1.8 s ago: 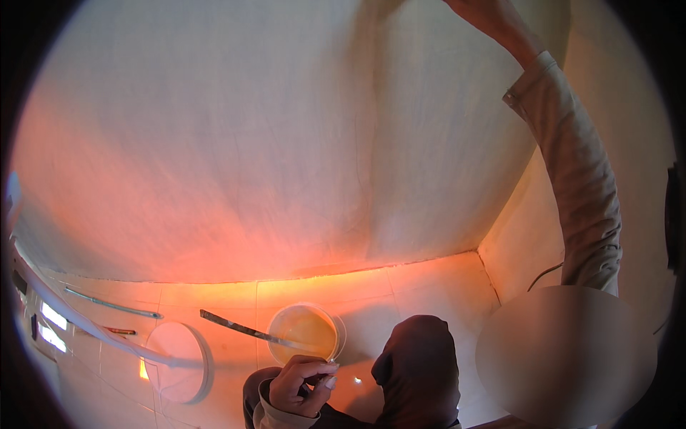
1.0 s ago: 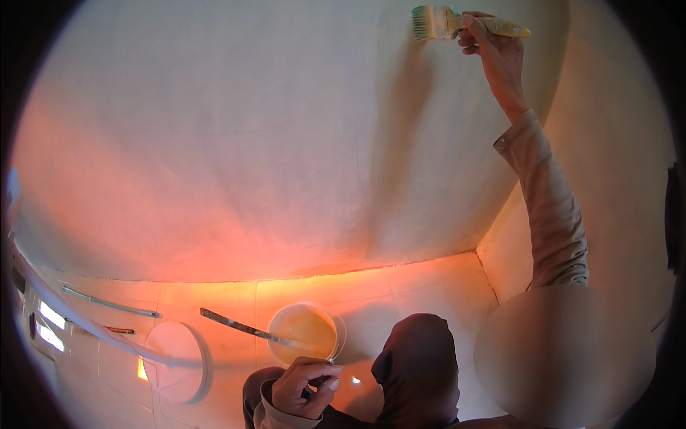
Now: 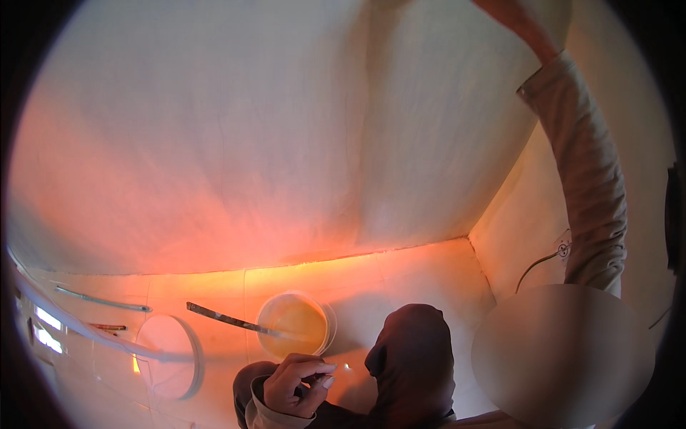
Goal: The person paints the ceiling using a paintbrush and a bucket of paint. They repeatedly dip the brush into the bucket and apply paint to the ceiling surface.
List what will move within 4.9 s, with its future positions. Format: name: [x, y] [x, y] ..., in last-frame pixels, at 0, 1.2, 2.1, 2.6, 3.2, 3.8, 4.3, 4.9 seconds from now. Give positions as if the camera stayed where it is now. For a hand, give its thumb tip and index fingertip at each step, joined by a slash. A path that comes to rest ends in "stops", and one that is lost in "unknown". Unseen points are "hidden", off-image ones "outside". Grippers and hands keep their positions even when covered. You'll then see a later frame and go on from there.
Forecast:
yellow-handled paintbrush with green bristles: hidden [476, 40] [410, 130] [371, 245] [378, 278] [364, 259] [377, 209] [369, 255]
left hand: [329, 378]/[325, 370] [327, 381]/[323, 372] [326, 384]/[327, 370] [329, 385]/[332, 372] [327, 383]/[326, 369] [324, 378]/[315, 370] [320, 377]/[309, 370] [342, 379]/[343, 364]
right hand: outside [441, 36]/[442, 24] [403, 145]/[403, 124] [375, 262]/[369, 248] [374, 289]/[376, 282] [356, 266]/[359, 258] [361, 236]/[371, 218] [375, 267]/[369, 260]

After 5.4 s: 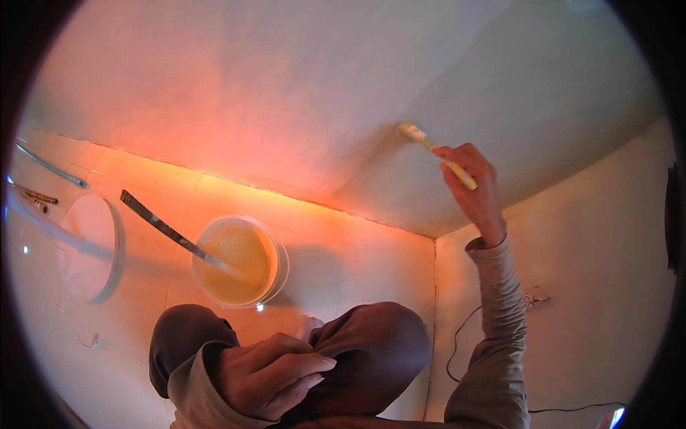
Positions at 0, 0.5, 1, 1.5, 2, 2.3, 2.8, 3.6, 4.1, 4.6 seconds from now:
yellow-handled paintbrush with green bristles: [435, 151] [584, 45] [414, 168] [510, 89] hidden [578, 27] hidden hidden [594, 46] hidden
left hand: [313, 375]/[326, 361] [312, 374]/[323, 361] [321, 379]/[336, 370] [314, 369]/[324, 355] [303, 359]/[306, 342] [300, 356]/[304, 337] [290, 339]/[293, 323] [283, 333]/[283, 312] [289, 341]/[291, 318] [284, 341]/[287, 324]
right hand: [447, 168]/[439, 152] [589, 62]/[586, 40] [413, 199]/[410, 177] [515, 99]/[512, 86] unknown

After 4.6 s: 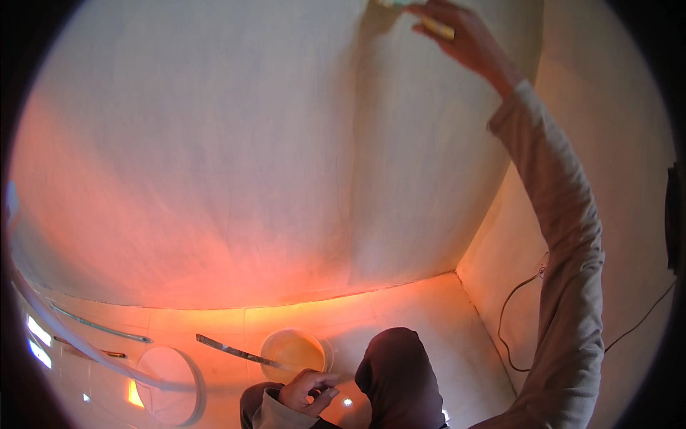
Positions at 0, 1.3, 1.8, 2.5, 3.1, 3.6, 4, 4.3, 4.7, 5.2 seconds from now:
yellow-handled paintbrush with green bristles: [418, 15] [382, 285] [366, 350] [372, 348] [359, 347] [297, 353] [303, 352] [299, 351] [306, 355] [344, 348]
left hand: [332, 393]/[330, 381] [256, 392]/[251, 381] [261, 389]/[268, 387] [278, 391]/[282, 384] [285, 387]/[287, 377] [291, 382]/[293, 375] [295, 381]/[294, 373] [296, 381]/[291, 370] [297, 382]/[293, 371] [290, 385]/[292, 377]
right hand: [414, 24]/[408, 8] [389, 295]/[382, 281] [387, 341]/[373, 345] [393, 343]/[381, 346] [376, 347]/[369, 344] [296, 353]/[296, 349] [303, 355]/[300, 350] [300, 353]/[300, 349] [309, 359]/[307, 354] [364, 341]/[353, 342]

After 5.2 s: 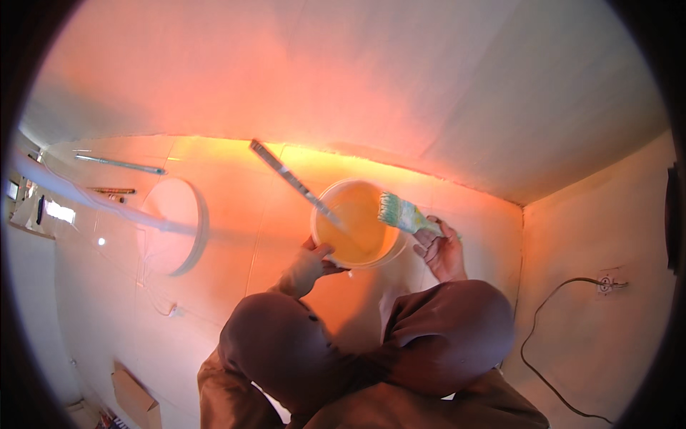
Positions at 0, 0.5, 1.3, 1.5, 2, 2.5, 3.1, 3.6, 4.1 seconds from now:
yellow-handled paintbrush with green bristles: [416, 220] [442, 155] [498, 58] [479, 86] [561, 17] [509, 58] [508, 45] hidden [533, 52]
white paint bucket with stirring stick: [355, 223] [317, 234] [309, 235] stops
left hand: [330, 245]/[333, 234] [288, 259]/[292, 245] stops
right hand: [444, 222]/[429, 217] [443, 173]/[442, 159] [498, 75]/[495, 60] [478, 101]/[477, 88] [548, 21]/[542, 2] [512, 73]/[508, 59] [518, 70]/[509, 52] outside [539, 68]/[533, 50]

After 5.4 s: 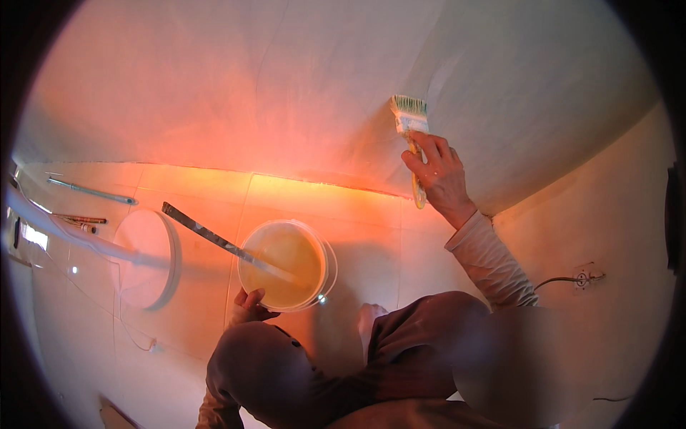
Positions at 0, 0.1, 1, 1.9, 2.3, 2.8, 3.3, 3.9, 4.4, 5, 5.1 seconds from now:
yellow-handled paintbrush with green bristles: [413, 139] [407, 149] [404, 164] [411, 170] [422, 143] [459, 122] [468, 108] [454, 109] [444, 104] [454, 97] [432, 128]
right hand: [418, 164]/[412, 156] [411, 172]/[405, 163] [399, 185]/[395, 176] [411, 183]/[407, 176] [419, 161]/[414, 153] [446, 142]/[443, 132] [461, 120]/[459, 110] [451, 122]/[448, 114] [447, 125]/[437, 115] [455, 125]/[448, 115] [432, 150]/[427, 143]

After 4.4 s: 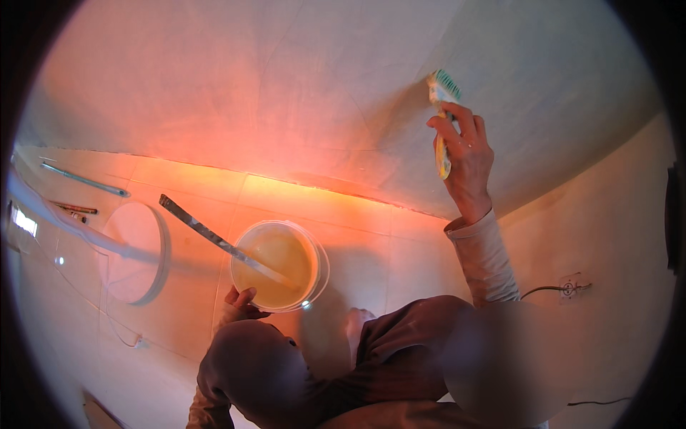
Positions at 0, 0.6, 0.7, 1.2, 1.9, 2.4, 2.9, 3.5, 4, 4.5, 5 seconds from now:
yellow-handled paintbrush with green bristles: [443, 114] [452, 107] [428, 137] [495, 101] [376, 183] [397, 168] [361, 208] [358, 214] [375, 190] [360, 203] [374, 204]
right hand: [444, 134]/[435, 124] [451, 134]/[445, 125] [428, 158]/[423, 151] [486, 92]/[483, 77] [373, 203]/[374, 200] [393, 187]/[391, 181] [361, 225]/[359, 220] [361, 227]/[356, 223] [374, 205]/[372, 200] [361, 219]/[359, 215] [378, 219]/[371, 212]

